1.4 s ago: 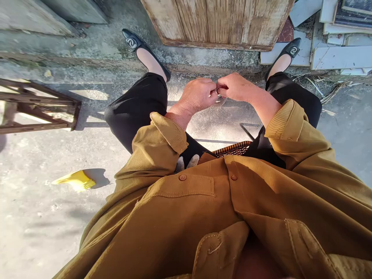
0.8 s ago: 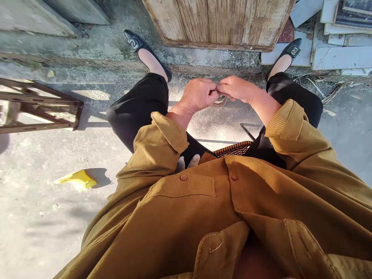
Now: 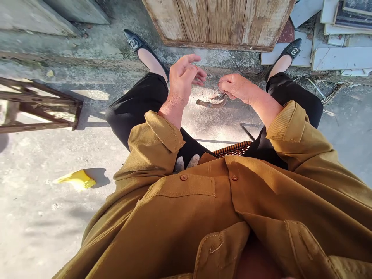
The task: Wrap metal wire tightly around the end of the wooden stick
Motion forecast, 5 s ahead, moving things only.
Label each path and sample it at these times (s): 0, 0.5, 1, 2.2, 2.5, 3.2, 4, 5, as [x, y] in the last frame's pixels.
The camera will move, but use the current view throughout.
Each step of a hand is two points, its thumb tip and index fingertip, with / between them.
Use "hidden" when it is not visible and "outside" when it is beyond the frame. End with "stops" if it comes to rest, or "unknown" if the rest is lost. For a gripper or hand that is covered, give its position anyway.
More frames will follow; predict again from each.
thin dark wooden stick: [221, 91] [219, 88] [218, 91] [218, 81] [216, 78] [218, 87] [220, 94] [224, 93]
thin metal wire: [219, 96] [219, 95] [219, 97] [215, 78] [214, 77] hidden hidden hidden
left hand: [202, 70]/[205, 63] [218, 92]/[217, 96] [214, 95]/[213, 94] [216, 78]/[218, 81] [219, 72]/[218, 82] [219, 92]/[218, 98] [225, 95]/[217, 102] [220, 103]/[218, 107]
right hand: [213, 86]/[219, 91] [215, 88]/[223, 90] [213, 92]/[223, 92] [218, 81]/[222, 90] [218, 78]/[216, 80] [218, 87]/[217, 91] [211, 101]/[223, 101] [223, 105]/[226, 104]

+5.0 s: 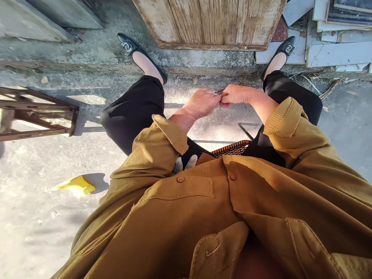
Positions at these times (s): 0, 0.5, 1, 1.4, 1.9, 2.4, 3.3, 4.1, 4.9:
thin dark wooden stick: [220, 93] [227, 89] [220, 89] [218, 92] [219, 92] [217, 88] [215, 87] [217, 87] [214, 84]
left hand: [216, 103]/[215, 107] [219, 103]/[214, 105] [211, 93]/[213, 99] [213, 95]/[215, 100] [217, 95]/[217, 100] [214, 88]/[214, 92] [215, 83]/[216, 88] [212, 89]/[214, 93] [210, 88]/[211, 91]
right hand: [219, 105]/[223, 104] [219, 104]/[222, 101] [219, 92]/[215, 94] [216, 90]/[218, 96] [216, 94]/[220, 98] [212, 84]/[216, 88] [207, 91]/[214, 90] [206, 78]/[218, 88] [216, 86]/[217, 89]

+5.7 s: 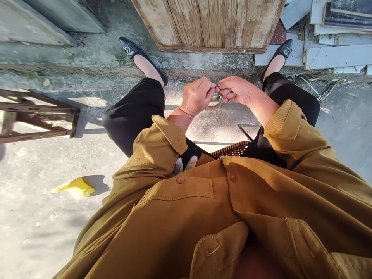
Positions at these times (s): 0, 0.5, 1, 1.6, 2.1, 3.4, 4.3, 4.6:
thin dark wooden stick: [218, 89] [214, 84] [217, 86] [214, 85] [212, 83] [215, 87] [218, 86] [218, 86]
thin metal wire: [216, 96] [213, 89] [218, 93] [213, 92] [213, 91] [214, 92] stops
left hand: [211, 88]/[210, 93] [211, 85]/[209, 87] [214, 86]/[211, 91] [217, 79]/[207, 87] [216, 83]/[210, 89] [216, 89]/[211, 90] stops
right hand: [211, 87]/[219, 89] [215, 85]/[221, 87] [216, 85]/[220, 88] [216, 88]/[215, 85] [215, 83]/[213, 87] [219, 84]/[216, 86] [220, 87]/[219, 88] [220, 89]/[218, 90]

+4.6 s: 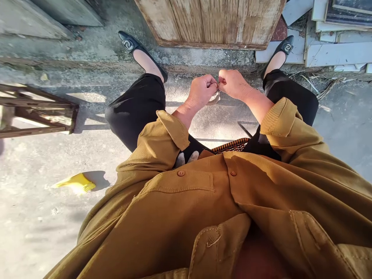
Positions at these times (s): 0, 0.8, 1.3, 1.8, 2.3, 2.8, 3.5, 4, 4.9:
thin dark wooden stick: [219, 83] [222, 85] [222, 86] [220, 88] [203, 86] [204, 86] [207, 89] [216, 92] [221, 87]
thin metal wire: [217, 89] [217, 81] [212, 92] [214, 84] [199, 84] [201, 83] [211, 97] [215, 99] [214, 71]
left hand: [215, 86]/[213, 89] [215, 87]/[212, 89] [218, 71]/[212, 80] [219, 75]/[216, 77] [198, 74]/[198, 77] [200, 73]/[202, 70] [210, 89]/[211, 91] [213, 89]/[212, 98] [213, 76]/[210, 75]
right hand: [220, 86]/[219, 86] [222, 78]/[221, 81] [226, 107]/[229, 108] [221, 75]/[223, 79] [197, 73]/[196, 76] [204, 79]/[204, 84] [205, 96]/[212, 92] [207, 100]/[215, 97] [214, 61]/[219, 77]

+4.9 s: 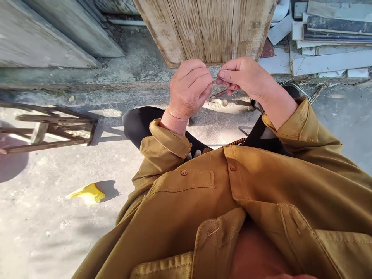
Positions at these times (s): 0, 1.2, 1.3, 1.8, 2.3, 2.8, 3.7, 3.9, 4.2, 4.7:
thin dark wooden stick: [220, 93] [214, 91] [215, 92] [213, 92] [213, 93] [213, 94] [213, 94] [213, 94] [212, 95] [215, 94]
thin metal wire: [214, 81] [209, 86] [209, 87] [211, 90] [210, 93] [210, 91] [211, 93] [211, 94] [209, 95] [216, 99]
left hand: [214, 85]/[212, 85] [208, 82]/[207, 79] [208, 82]/[207, 81] [211, 86]/[210, 87] [211, 86]/[206, 90] [208, 87]/[208, 85] [210, 93]/[209, 97] [208, 91]/[207, 96] [209, 92]/[207, 96] [215, 97]/[209, 102]
right hand: [214, 74]/[218, 85] [211, 89]/[221, 88] [210, 88]/[220, 87] [209, 90]/[218, 90] [210, 94]/[215, 94] [212, 95]/[215, 92] [208, 92]/[213, 90] [209, 94]/[213, 90] [213, 95]/[215, 94] [210, 91]/[213, 93]

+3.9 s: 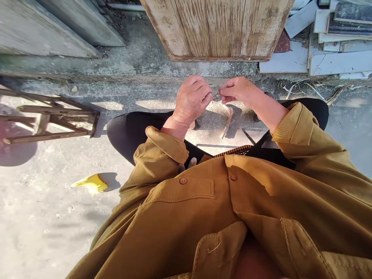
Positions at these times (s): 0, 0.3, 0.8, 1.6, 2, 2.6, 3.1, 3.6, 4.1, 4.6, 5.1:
thin metal wire: [214, 95] [212, 97] [220, 102] [218, 98] [224, 103] [222, 105] [230, 107] [228, 108] [225, 107] [224, 108] [223, 104]
left hand: [211, 92]/[210, 98] [213, 94]/[210, 97] [219, 99]/[212, 105] [219, 97]/[212, 102] [215, 97]/[216, 101] [216, 107]/[215, 108] [217, 102]/[216, 99] [216, 98]/[213, 97] [217, 98]/[210, 98] [215, 98]/[210, 98] [220, 94]/[212, 96]
right hand: [212, 96]/[217, 92] [216, 98]/[219, 98] [213, 93]/[217, 95] [211, 94]/[220, 93] [212, 90]/[218, 92] [222, 107]/[222, 110] [216, 98]/[222, 101] [215, 96]/[219, 98] [214, 95]/[218, 100] [213, 96]/[218, 99] [217, 94]/[218, 98]

